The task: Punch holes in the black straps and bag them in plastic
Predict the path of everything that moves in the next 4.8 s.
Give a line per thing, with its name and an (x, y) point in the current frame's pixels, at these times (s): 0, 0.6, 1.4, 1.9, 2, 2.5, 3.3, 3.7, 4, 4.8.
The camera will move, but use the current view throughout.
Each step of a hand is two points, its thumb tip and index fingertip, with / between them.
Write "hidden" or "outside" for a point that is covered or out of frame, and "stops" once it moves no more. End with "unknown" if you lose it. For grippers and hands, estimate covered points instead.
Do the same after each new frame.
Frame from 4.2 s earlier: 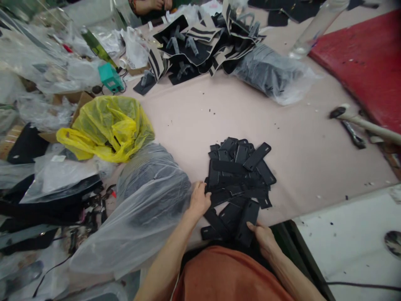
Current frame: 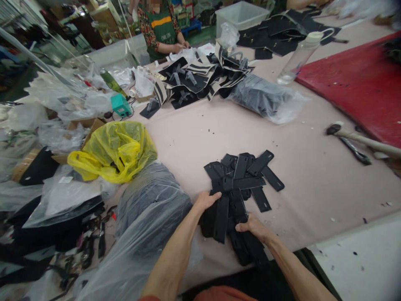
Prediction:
bundle of black straps: (232, 222) (230, 218) (236, 224) (235, 230) (234, 228) (235, 227) (234, 228) (236, 222) (238, 230) (226, 220)
left hand: (220, 193)/(215, 198) (220, 196)/(217, 193) (230, 221)/(227, 209) (222, 226)/(219, 224) (218, 226)/(214, 223) (224, 219)/(226, 218) (222, 227)/(222, 226) (226, 203)/(220, 198) (226, 209)/(221, 202) (201, 192)/(196, 187)
right hand: (238, 229)/(236, 223) (237, 224)/(236, 219) (241, 220)/(238, 215) (245, 221)/(241, 216) (247, 219)/(244, 215) (241, 212)/(242, 209) (240, 203)/(241, 201) (238, 199)/(229, 207) (230, 218)/(226, 211) (237, 224)/(235, 216)

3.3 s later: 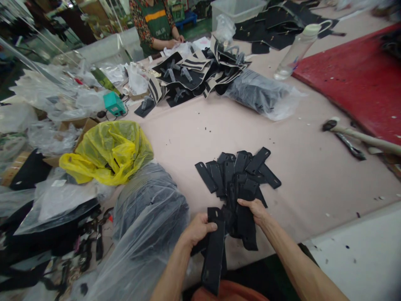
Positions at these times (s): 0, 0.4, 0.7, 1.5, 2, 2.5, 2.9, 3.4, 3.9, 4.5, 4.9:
bundle of black straps: (232, 227) (234, 221) (236, 229) (224, 219) (230, 231) (228, 254) (227, 240) (223, 230) (228, 243) (240, 244) (235, 246)
left hand: (220, 227)/(220, 225) (224, 202)/(218, 197) (225, 208)/(219, 201) (199, 192)/(194, 187) (206, 204)/(205, 203) (209, 232)/(211, 236) (202, 237)/(205, 236) (199, 217)/(200, 211) (226, 245)/(218, 219) (215, 239)/(220, 233) (215, 238)/(220, 232)
right hand: (238, 202)/(240, 199) (236, 198)/(227, 206) (228, 217)/(225, 210) (235, 223)/(234, 215) (233, 232)/(233, 217) (236, 261)/(232, 241) (234, 250)/(230, 240) (229, 236)/(227, 224) (227, 238)/(228, 228) (232, 206)/(234, 213) (223, 235)/(225, 220)

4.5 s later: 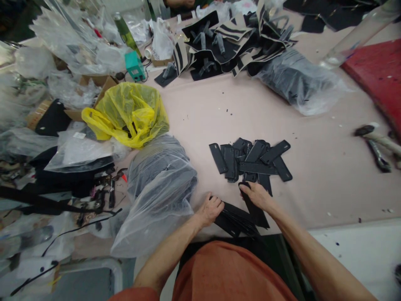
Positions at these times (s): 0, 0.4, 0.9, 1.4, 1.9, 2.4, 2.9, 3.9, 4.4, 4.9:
bundle of black straps: (240, 218) (234, 219) (228, 216) (227, 220) (223, 217) (221, 229) (193, 254) (174, 210) hidden hidden
translucent CARPISA plastic bag: (158, 195) (158, 195) (158, 195) (158, 195) (158, 195) (160, 190) (160, 190) (161, 186) (159, 186) (165, 178)
left hand: (217, 211)/(223, 207) (217, 210)/(223, 206) (210, 217)/(206, 206) (217, 216)/(215, 217) (212, 228)/(211, 221) (136, 218)/(141, 213) (137, 227)/(142, 223) (145, 228)/(154, 223) (173, 223)/(177, 225) unknown
right hand: (240, 186)/(239, 193) (226, 208)/(229, 198) (230, 211)/(231, 208) (228, 215)/(225, 210) (225, 216)/(226, 212) (221, 236)/(211, 221) (198, 265)/(183, 251) (179, 181)/(187, 173) unknown

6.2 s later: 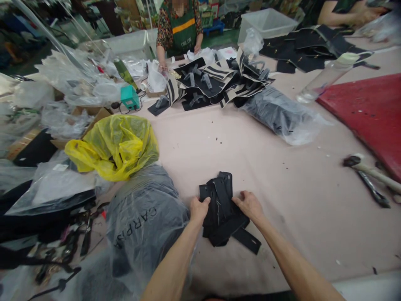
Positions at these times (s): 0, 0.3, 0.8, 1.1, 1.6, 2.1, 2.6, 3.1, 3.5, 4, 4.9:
bundle of black straps: (222, 211) (223, 210) (224, 210) (224, 209) (223, 215) (222, 218) (233, 217) (222, 210) (224, 211) (231, 220) (225, 208)
left hand: (209, 198)/(202, 199) (212, 204)/(208, 202) (231, 212)/(229, 196) (234, 217)/(238, 204) (234, 216)/(237, 204) (230, 213)/(236, 204) (224, 201)/(230, 197) (212, 200)/(205, 198) (219, 199)/(217, 199) unknown
right hand: (233, 197)/(238, 193) (242, 212)/(253, 211) (232, 225)/(254, 218) (231, 228)/(255, 223) (227, 230)/(240, 237) (222, 233)/(241, 247) (246, 217)/(249, 209) (228, 204)/(232, 199) (226, 208)/(227, 202) (227, 214)/(227, 204) (228, 220)/(229, 203)

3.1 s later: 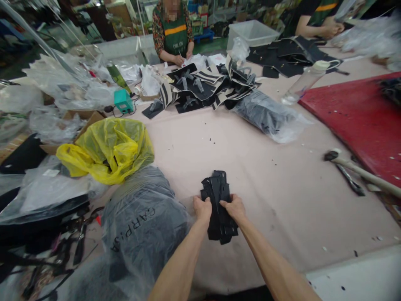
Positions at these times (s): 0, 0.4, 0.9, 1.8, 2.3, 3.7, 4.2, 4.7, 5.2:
bundle of black straps: (219, 207) (222, 208) (223, 216) (218, 205) (220, 209) (221, 205) (225, 203) (220, 207) (223, 208)
left hand: (208, 199)/(202, 197) (215, 197)/(213, 197) unknown
right hand: (223, 201)/(228, 197) (222, 205)/(222, 199) (223, 210)/(222, 201) (224, 216)/(225, 199) (225, 218)/(227, 202) (225, 217)/(227, 197) (229, 211)/(229, 202) (229, 215)/(226, 200) (226, 216)/(228, 205)

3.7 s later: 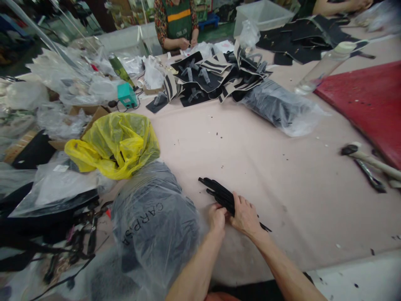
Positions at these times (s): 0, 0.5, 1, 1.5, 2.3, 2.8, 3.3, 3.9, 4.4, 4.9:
bundle of black straps: (230, 201) (234, 199) (229, 203) (232, 204) (233, 213) outside outside outside outside outside
translucent CARPISA plastic bag: (154, 222) (154, 222) (154, 222) (154, 222) (154, 222) (154, 222) (146, 232) (137, 243) (130, 252) (143, 238)
left hand: (227, 207)/(225, 205) (208, 198)/(206, 193) (207, 184)/(206, 174) (209, 183)/(209, 179) (219, 201)/(218, 193) outside/(133, 299) (105, 299)/(119, 294) outside outside outside
right hand: (233, 213)/(235, 192) (237, 206)/(237, 198) (237, 211)/(234, 196) (234, 212)/(236, 201) (231, 212)/(234, 207) outside/(211, 287) outside/(170, 299) outside/(166, 296) unknown

